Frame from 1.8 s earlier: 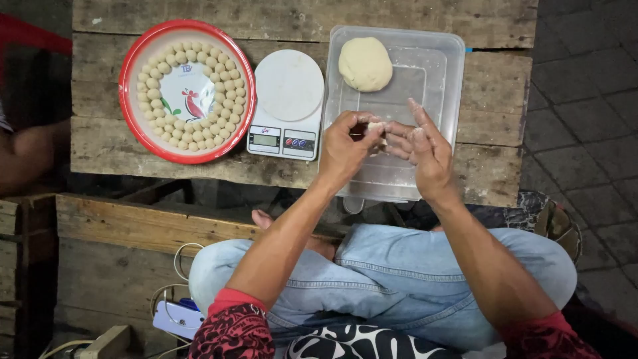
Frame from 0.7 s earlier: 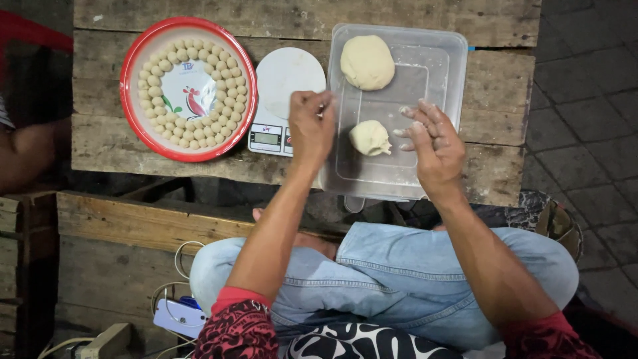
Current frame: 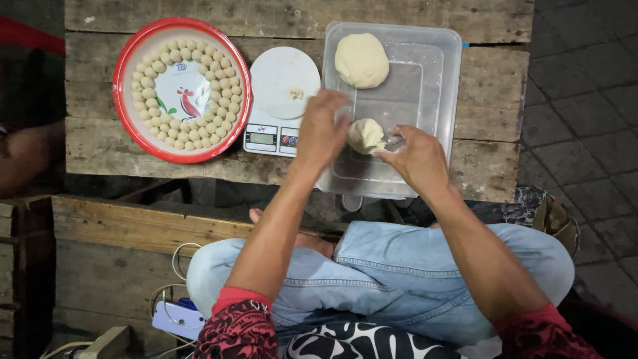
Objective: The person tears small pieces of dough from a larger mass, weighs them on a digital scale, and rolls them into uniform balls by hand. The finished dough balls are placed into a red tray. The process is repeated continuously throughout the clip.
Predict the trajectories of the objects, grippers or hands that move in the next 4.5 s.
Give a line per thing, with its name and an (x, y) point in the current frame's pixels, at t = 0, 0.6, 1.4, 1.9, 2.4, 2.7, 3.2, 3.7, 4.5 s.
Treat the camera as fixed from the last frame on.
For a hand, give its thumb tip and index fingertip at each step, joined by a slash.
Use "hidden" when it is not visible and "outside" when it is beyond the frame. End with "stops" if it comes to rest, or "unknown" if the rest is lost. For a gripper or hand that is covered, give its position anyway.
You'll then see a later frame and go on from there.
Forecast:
small dough scrap: hidden (386, 143) (410, 111) (376, 117) hidden hidden hidden hidden hidden
left hand: (346, 116)/(354, 102) (361, 139)/(377, 131) (376, 146)/(368, 114) (379, 121)/(376, 113) (296, 94)/(294, 90) (290, 100)/(288, 89) (281, 98)/(275, 86) (405, 189)/(475, 119) (310, 101)/(291, 83)
right hand: (377, 151)/(392, 130) (376, 148)/(384, 137) (422, 114)/(419, 105) (415, 123)/(390, 113) (426, 115)/(403, 106) (418, 115)/(399, 112) (417, 116)/(397, 115) (410, 114)/(392, 113) (381, 130)/(383, 122)

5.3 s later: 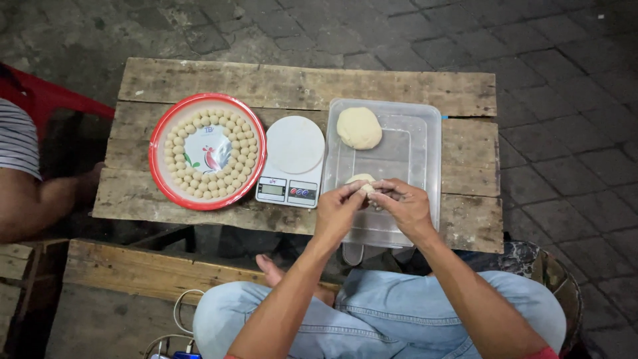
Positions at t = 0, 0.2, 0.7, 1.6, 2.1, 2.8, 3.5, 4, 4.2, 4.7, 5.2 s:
small dough piece: (367, 189) (366, 187) (372, 185) (375, 187) (377, 184) (378, 185) (378, 183) (377, 183) (377, 183) (380, 183) (377, 189)
left hand: (366, 191)/(366, 181) (372, 189)/(365, 179) (368, 185)/(365, 179) (372, 183)/(370, 183) (383, 187)/(371, 177) (372, 181)/(372, 181) (379, 185)/(378, 182) (378, 190)/(371, 177) (376, 188)/(371, 176) (373, 191)/(375, 176) (372, 186)/(368, 182)
right hand: (373, 195)/(374, 182) (372, 195)/(374, 182) (377, 191)/(379, 182) (381, 189)/(385, 178) (383, 187)/(385, 178) (384, 192)/(385, 184) (380, 190)/(387, 181) (386, 184)/(386, 179) (384, 185)/(383, 178) (382, 186)/(384, 179) (380, 189)/(386, 177)

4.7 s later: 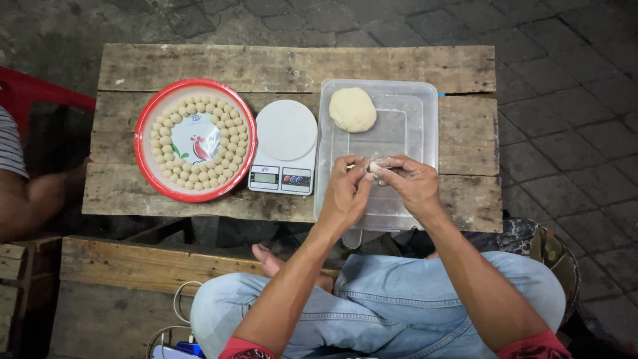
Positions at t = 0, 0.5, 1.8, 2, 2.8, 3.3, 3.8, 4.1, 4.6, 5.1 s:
left hand: (368, 176)/(370, 160) (367, 171)/(363, 166) (368, 167)/(368, 168) (369, 167)/(367, 172) (371, 168)/(365, 160) (367, 166)/(364, 163) (369, 162)/(371, 171) (368, 169)/(365, 164) (369, 164)/(369, 170) (359, 162)/(373, 156)
right hand: (377, 171)/(379, 162) (376, 174)/(381, 161) (380, 179)/(384, 167) (375, 181)/(379, 161) (370, 178)/(374, 163) (378, 173)/(380, 166) (375, 172)/(381, 164) (369, 177)/(373, 167) (376, 176)/(381, 166) (357, 189)/(369, 165)

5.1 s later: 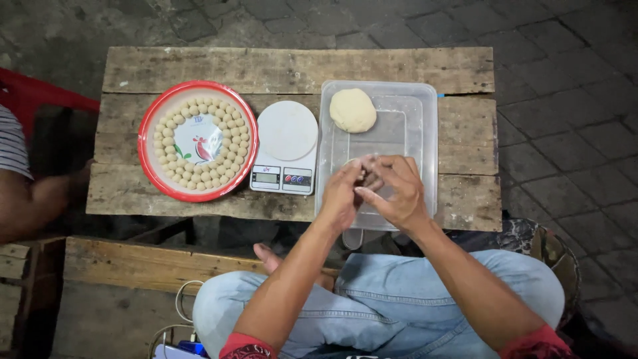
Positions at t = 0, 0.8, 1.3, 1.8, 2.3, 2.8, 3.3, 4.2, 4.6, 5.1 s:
left hand: (358, 165)/(372, 160) (342, 320)/(339, 253) outside outside outside/(369, 317) (396, 334)/(377, 279) (374, 339)/(364, 262) (330, 238)/(331, 230) (236, 177)/(243, 173) (198, 130)/(191, 120)
right hand: (357, 192)/(368, 168) (348, 318)/(342, 253) outside outside outside (372, 356)/(374, 293) (382, 301)/(385, 242) outside (390, 312)/(397, 307) (414, 254)/(416, 278)

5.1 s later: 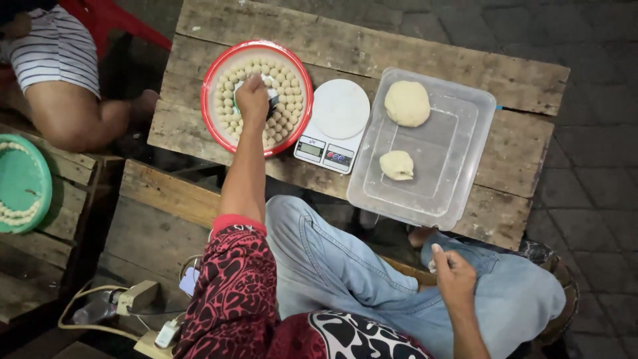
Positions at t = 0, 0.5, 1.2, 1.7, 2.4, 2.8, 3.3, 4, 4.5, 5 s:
small dough piece: hidden hidden hidden hidden hidden (410, 194) (417, 228) (405, 224) (392, 229) (380, 229)
smaller dough lump: (397, 166) (397, 166) (399, 171) (400, 174) (405, 176) (405, 177) (403, 182) (407, 187) stops
left hand: (262, 85)/(257, 74) (264, 85)/(262, 72) (398, 225)/(388, 197) (391, 204)/(389, 191) (397, 204)/(403, 180) (393, 203)/(417, 183) (396, 205)/(414, 182) (409, 232)/(409, 226) (392, 233)/(393, 224) (387, 243)/(386, 233)
right hand: (437, 248)/(432, 268) (440, 239)/(434, 258) (384, 181)/(383, 163) (395, 189)/(404, 172) (407, 187)/(420, 182) (410, 196)/(416, 190) (419, 228)/(426, 223) (437, 230)/(414, 229) (387, 262)/(405, 243) (385, 275)/(417, 253)

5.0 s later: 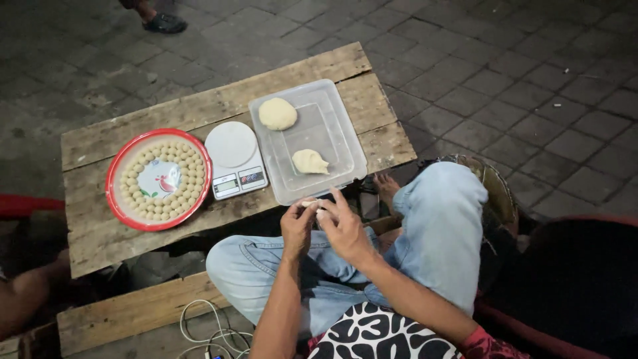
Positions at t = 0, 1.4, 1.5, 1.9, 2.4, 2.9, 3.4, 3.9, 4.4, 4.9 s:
small dough piece: (311, 203) hidden hidden (243, 153) (278, 160) (301, 163) (302, 166) (307, 166) (317, 169) (315, 173)
left hand: (318, 205)/(314, 200) (228, 145)/(224, 141) (231, 143)/(221, 138) (225, 148)/(221, 146) (279, 164)/(274, 162) (299, 170)/(291, 166) (292, 165)/(299, 163) (310, 165)/(300, 160) (314, 172)/(306, 167) (305, 168)/(316, 174)
right hand: (319, 216)/(333, 187) (335, 139)/(330, 123) (337, 136)/(333, 123) (324, 139)/(322, 131) (297, 156)/(295, 146) (300, 165)/(297, 162) (305, 168)/(302, 155) (314, 170)/(310, 157) (322, 170)/(318, 159) (317, 172)/(313, 158)

